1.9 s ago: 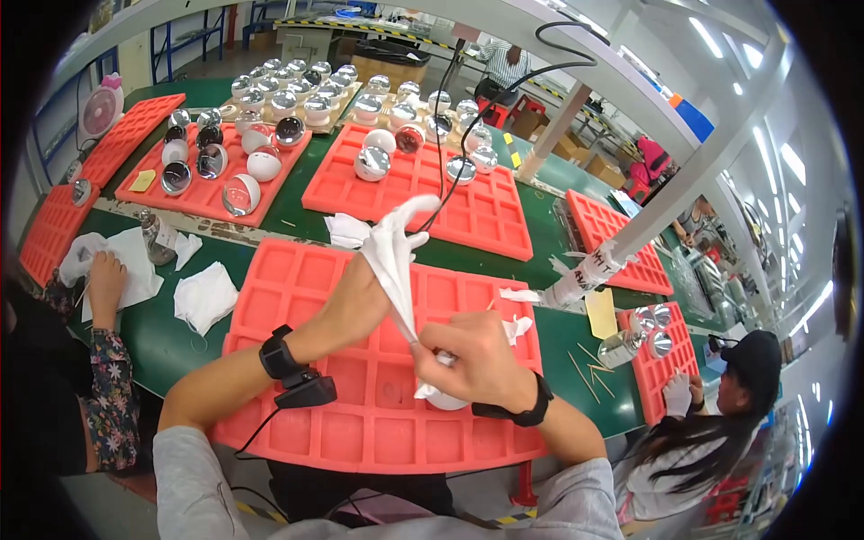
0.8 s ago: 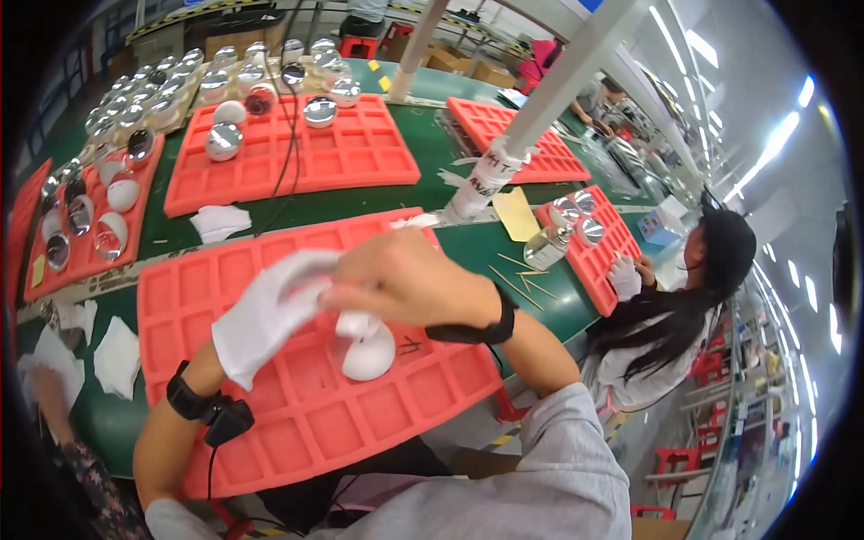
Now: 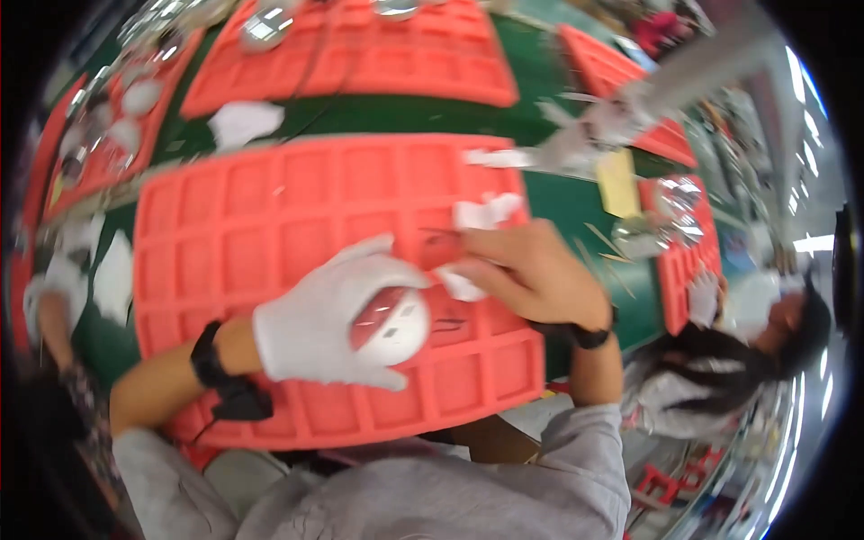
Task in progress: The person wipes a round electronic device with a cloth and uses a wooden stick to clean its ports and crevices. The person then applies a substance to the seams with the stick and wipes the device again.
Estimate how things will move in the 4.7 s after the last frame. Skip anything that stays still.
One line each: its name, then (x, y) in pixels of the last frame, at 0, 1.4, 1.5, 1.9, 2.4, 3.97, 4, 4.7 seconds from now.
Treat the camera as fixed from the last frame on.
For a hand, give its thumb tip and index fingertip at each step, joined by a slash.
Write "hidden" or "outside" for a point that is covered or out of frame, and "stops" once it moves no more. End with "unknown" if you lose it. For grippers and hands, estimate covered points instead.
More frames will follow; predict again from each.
round white device with clear dome: (391, 325) (403, 350) (405, 351) (408, 353) (404, 350) (399, 342) stops
white wiping cloth: (462, 282) (460, 370) (460, 375) (461, 381) (455, 383) (455, 367) (455, 368) (426, 377)
left hand: (397, 362)/(420, 297) (405, 367)/(425, 311) (409, 368)/(427, 313) (411, 369)/(431, 312) (413, 373)/(432, 312) (405, 367)/(427, 299) stops
right hand: (462, 270)/(465, 263) (431, 344)/(444, 350) (433, 347)/(446, 353) (435, 344)/(452, 351) (432, 348)/(453, 359) (429, 340)/(453, 348) (430, 341)/(453, 350) (411, 339)/(441, 351)

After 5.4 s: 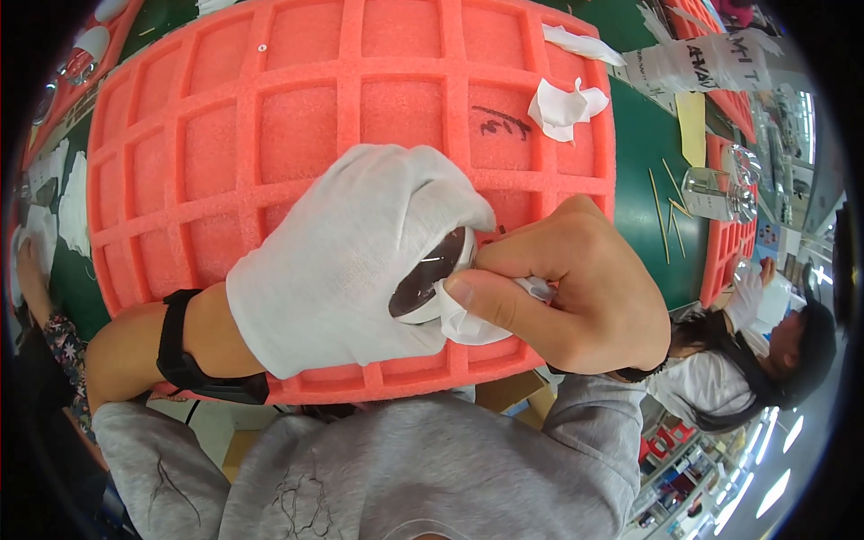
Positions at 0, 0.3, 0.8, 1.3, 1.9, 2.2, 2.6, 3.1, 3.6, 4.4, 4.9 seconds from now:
round white device with clear dome: (431, 277) (427, 275) (417, 282) (425, 276) (402, 286) (398, 289) (405, 280) (402, 276) (414, 280) (421, 282) (420, 286)
white wiping cloth: (473, 319) (449, 319) (478, 267) (476, 247) (437, 275) (431, 274) (437, 247) (534, 293) (486, 322) (466, 332) (466, 351)
thin wooden stick: hidden hidden hidden hidden (575, 80) (578, 79) (584, 77) (608, 97) (633, 154) (520, 154) (485, 167)
left hand: (444, 314)/(479, 219) (436, 303)/(469, 218) (412, 308)/(463, 220) (417, 310)/(453, 207) (405, 328)/(429, 194) (404, 319)/(430, 194) (414, 308)/(437, 198) (400, 294)/(421, 207) (396, 296)/(415, 224) (391, 296)/(403, 209) (392, 299)/(399, 213)
right hand: (464, 289)/(502, 307) (447, 287)/(476, 302) (492, 250)/(504, 240) (483, 181)/(506, 194) (457, 182)/(512, 219) (445, 191)/(507, 226) (449, 185)/(504, 224) (483, 254)/(464, 242) (449, 281)/(440, 257) (440, 284)/(445, 276) (431, 296)/(442, 281)

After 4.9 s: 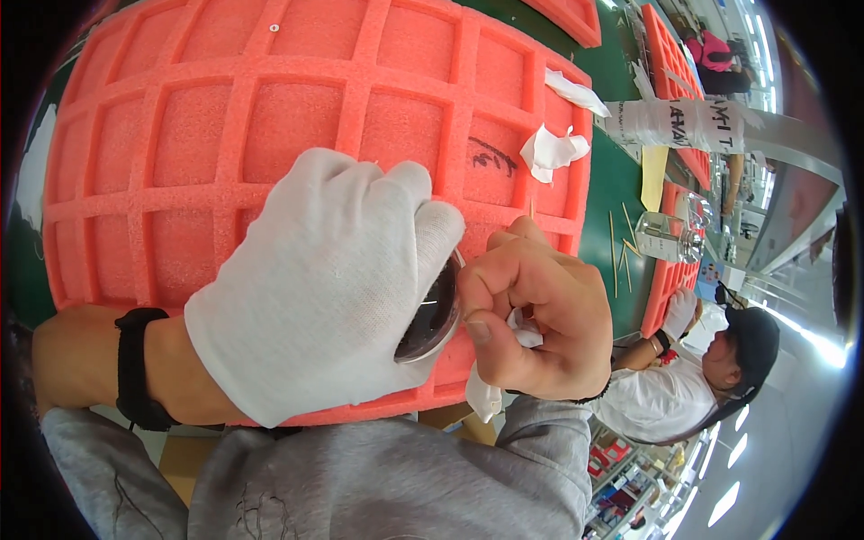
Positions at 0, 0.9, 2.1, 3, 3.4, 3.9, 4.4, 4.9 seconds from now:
round white device with clear dome: (431, 312) (412, 296) (397, 295) (410, 271) (410, 271) (412, 279) (390, 305) (389, 272)
white wiping cloth: (494, 378) (533, 357) (470, 273) (423, 118) (410, 27) (429, 103) stops
thin wooden stick: (531, 211) (562, 209) (638, 158) (541, 155) (704, 233) (585, 173) (600, 156) (615, 118)
left hand: (400, 323)/(431, 240) (389, 311)/(443, 234) (401, 330)/(462, 221) (349, 113)/(348, 95) (349, 118)/(403, 25) (398, 334)/(456, 218) (380, 327)/(448, 271) (359, 329)/(443, 280)
right hand: (465, 327)/(476, 313) (490, 327)/(512, 302) (495, 179)/(526, 158) (554, 176)/(530, 148) (674, 180)/(635, 155) (570, 177)/(499, 249) (548, 210)/(486, 278) (604, 121)/(549, 158)

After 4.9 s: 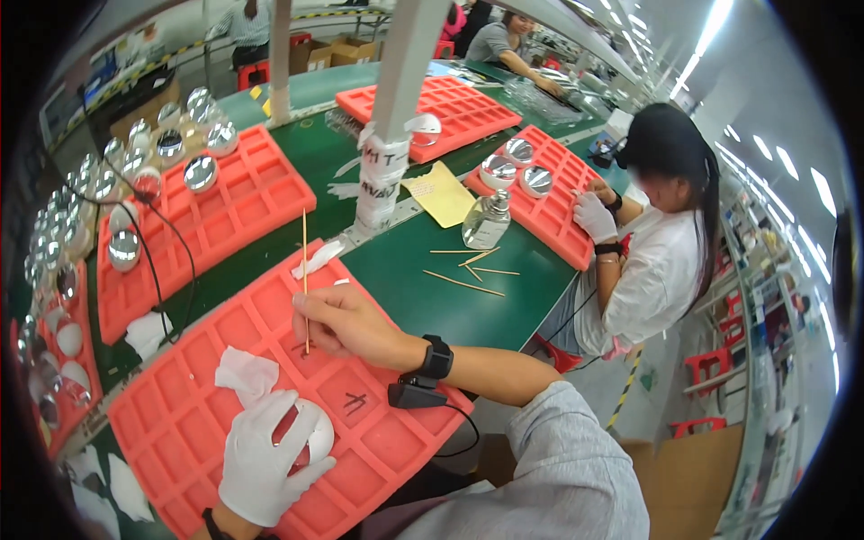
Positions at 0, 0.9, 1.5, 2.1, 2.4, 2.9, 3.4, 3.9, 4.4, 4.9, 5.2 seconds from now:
round white device with clear dome: (302, 433) (297, 430) (297, 430) (316, 434) (319, 431) (324, 434) (335, 440) (326, 433) stops
thin wooden stick: (305, 281) (553, 119) (271, 238) (297, 321) (309, 333) (317, 339) (390, 379) (352, 355) (342, 353) (350, 380) (335, 361)
left hand: (324, 466)/(315, 421) (309, 459)/(293, 428) (321, 465)/(297, 442) (346, 462)/(308, 391) (348, 451)/(310, 390) (351, 442)/(314, 392) (354, 450)/(321, 399) (352, 443)/(315, 397) (355, 449)/(311, 394) (346, 446)/(311, 395) (350, 443)/(309, 390)
right hand: (299, 294)/(304, 334) (546, 104)/(557, 141) (271, 239)/(282, 293) (289, 357)/(296, 385) (298, 374)/(312, 403) (305, 395)/(316, 414) (321, 428)/(325, 434) (317, 403)/(316, 415) (315, 408)/(320, 417) (314, 419)/(323, 423) (307, 393)/(316, 407)

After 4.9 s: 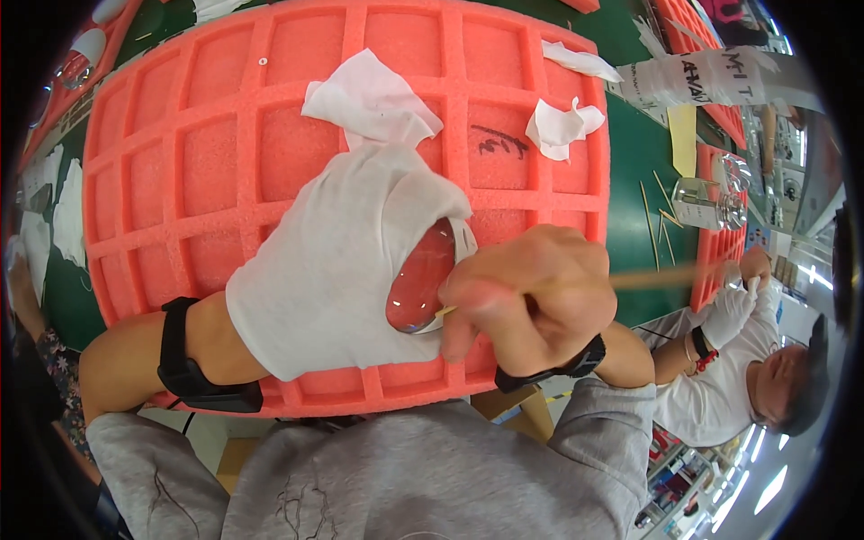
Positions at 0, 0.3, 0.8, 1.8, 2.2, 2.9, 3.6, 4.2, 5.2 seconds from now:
round white device with clear dome: (428, 277) (432, 277) (430, 279) (441, 275) (445, 273) (438, 275) (442, 275) (445, 266) (439, 270)
thin wooden stick: (594, 283) (611, 245) (607, 243) (604, 214) (612, 219) (613, 248) (626, 269) (590, 238) (602, 219)
left hand: (427, 310)/(458, 220) (438, 311)/(465, 212) (440, 314)/(465, 219) (459, 312)/(475, 218) (455, 308)/(473, 217) (451, 308)/(464, 207) (445, 304)/(472, 192) (445, 302)/(472, 211) (447, 306)/(476, 181)
right hand: (476, 291)/(461, 289) (511, 245)/(481, 262) (487, 236)/(476, 265) (515, 236)/(493, 258) (512, 254)/(486, 275) (501, 257)/(472, 272) (501, 260)/(470, 277) (495, 254)/(471, 272) (514, 234)/(487, 263)

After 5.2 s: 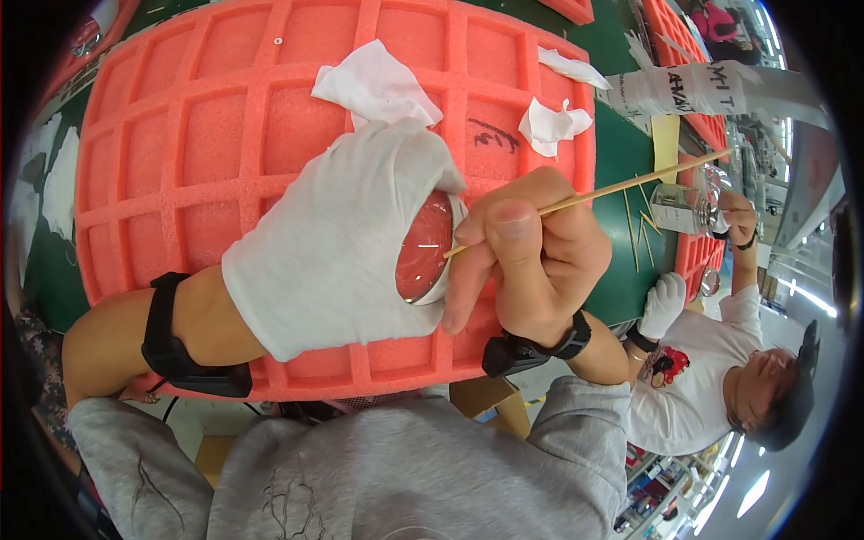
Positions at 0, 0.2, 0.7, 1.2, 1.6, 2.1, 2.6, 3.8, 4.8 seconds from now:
round white device with clear dome: (428, 248) (433, 247) (440, 245) (447, 252) (459, 261) (468, 259) (455, 242) (420, 255) (421, 248)
thin wooden stick: (589, 197) (612, 236) (606, 225) (558, 274) (528, 304) (545, 247) (570, 272) (542, 309) (541, 321)
left hand: (433, 287)/(469, 162) (440, 291)/(469, 174) (439, 286)/(469, 188) (435, 296)/(466, 190) (433, 294)/(458, 198) (437, 295)/(467, 194) (433, 288)/(478, 182) (404, 291)/(455, 182) (402, 286)/(455, 185)
right hand: (505, 208)/(477, 236) (498, 225)/(471, 244) (518, 225)/(486, 238) (492, 263)/(500, 227) (477, 304)/(477, 259) (496, 306)/(514, 284) (512, 260)/(515, 227) (489, 279)/(483, 280) (477, 281)/(477, 278)

